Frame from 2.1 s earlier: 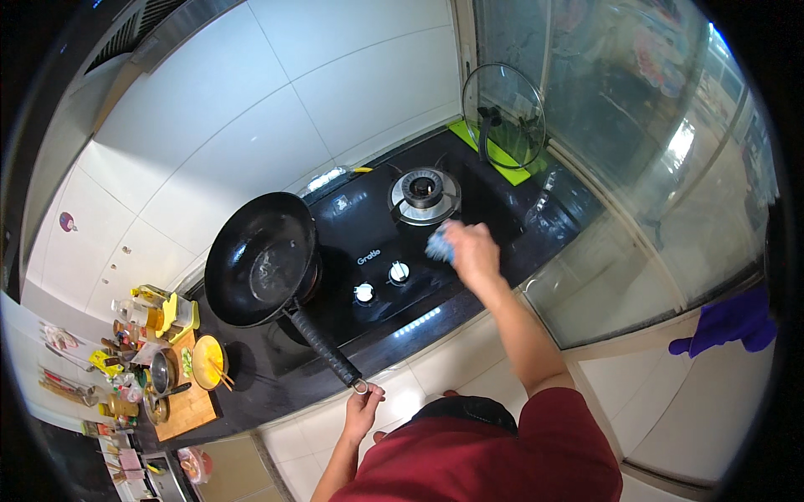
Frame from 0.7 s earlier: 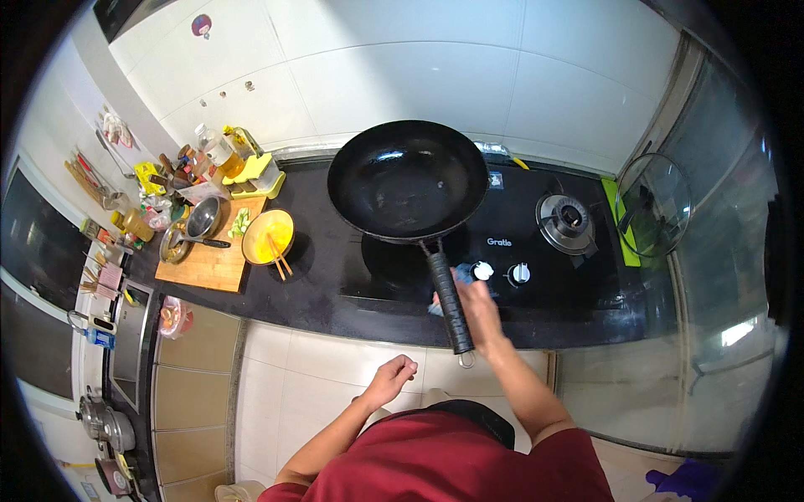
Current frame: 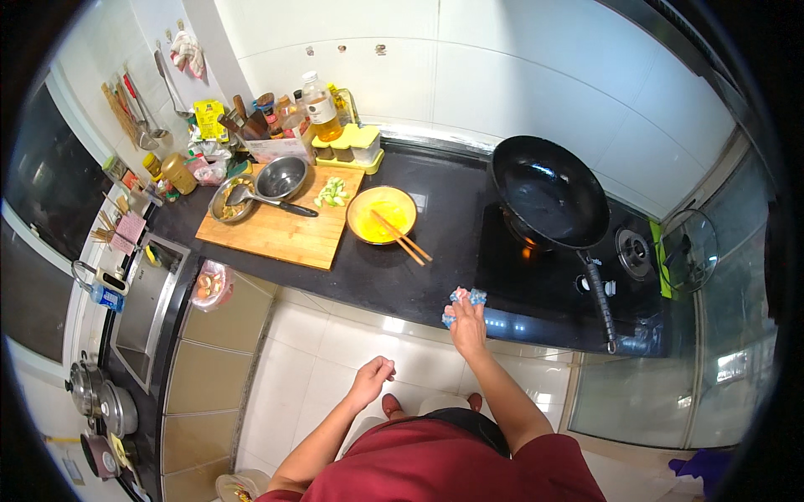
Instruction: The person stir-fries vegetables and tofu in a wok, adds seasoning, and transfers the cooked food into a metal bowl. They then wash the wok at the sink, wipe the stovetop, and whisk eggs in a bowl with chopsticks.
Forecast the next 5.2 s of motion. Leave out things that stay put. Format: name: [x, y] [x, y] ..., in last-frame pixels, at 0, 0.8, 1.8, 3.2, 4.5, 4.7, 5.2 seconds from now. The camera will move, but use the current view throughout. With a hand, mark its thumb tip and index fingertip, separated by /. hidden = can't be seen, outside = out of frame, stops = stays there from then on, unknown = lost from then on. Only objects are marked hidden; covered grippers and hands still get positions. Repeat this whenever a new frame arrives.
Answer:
blue and pink cleaning cloth: [462, 305] [373, 241] [433, 174] [447, 199] [289, 239] [242, 231] [182, 228]
yellow bowl of eggs: [382, 215] [382, 215] [380, 212] [386, 198] [401, 208] stops
left hand: [391, 362]/[394, 371] [325, 284]/[330, 286] [354, 244]/[359, 234] [357, 226]/[363, 219] [297, 284]/[297, 275] [263, 286]/[262, 279] [212, 307]/[214, 305]
right hand: [451, 320]/[451, 305] [369, 303]/[370, 297] [433, 219]/[433, 210] [438, 265]/[437, 252] [321, 307]/[315, 289] [279, 289]/[276, 272] [210, 262]/[207, 256]

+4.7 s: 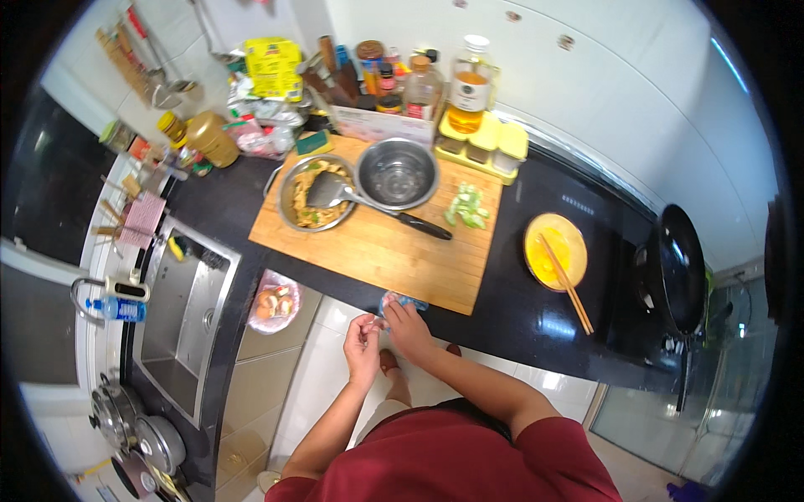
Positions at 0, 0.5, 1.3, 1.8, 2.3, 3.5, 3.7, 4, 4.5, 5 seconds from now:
blue and pink cleaning cloth: [401, 305] [254, 260] [511, 377] [581, 348] [577, 333] stops
yellow bowl of eggs: [555, 251] [555, 251] [555, 251] [555, 251] [559, 254] [582, 306] [592, 317] [597, 328] [594, 333] [593, 338]
pair of wooden chopsticks: [567, 284] [567, 284] [567, 284] [567, 284] [584, 287] [616, 338] [611, 337] [626, 352] [630, 379] [615, 359]
left hand: [372, 326]/[370, 316] [288, 342]/[289, 337] [459, 335]/[456, 335] [501, 307]/[501, 290] [521, 256]/[523, 256] [537, 302]/[538, 293] [546, 312]/[548, 301] [551, 319]/[552, 310] [548, 319]/[548, 310] [546, 324]/[545, 314]
right hand: [387, 324]/[384, 304] [272, 272]/[267, 264] [470, 349]/[466, 334] [530, 330]/[539, 308] [586, 292]/[581, 291] [629, 342]/[627, 337] [629, 343]/[622, 339] [634, 354]/[632, 348] [647, 373]/[637, 371] [632, 362]/[622, 361]

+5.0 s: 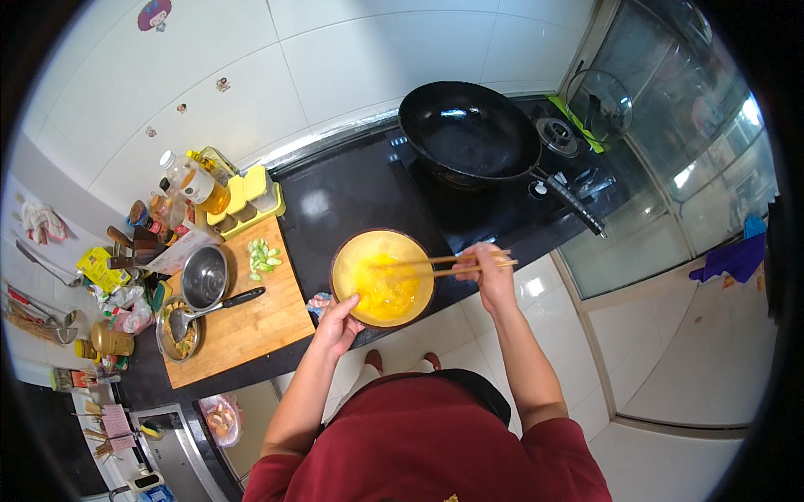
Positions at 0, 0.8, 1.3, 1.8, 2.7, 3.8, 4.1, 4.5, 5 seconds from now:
pair of wooden chopsticks: [443, 266] [444, 266] [457, 269] [461, 267] [450, 262] [455, 263] [453, 265] [456, 250] [458, 269]
right hand: [475, 249]/[464, 258] [477, 247]/[467, 256] [484, 240]/[476, 251] [488, 239]/[481, 250] [478, 239]/[469, 249] [482, 237]/[472, 246] [477, 241]/[470, 251] [487, 229]/[480, 240] [481, 238]/[475, 249]

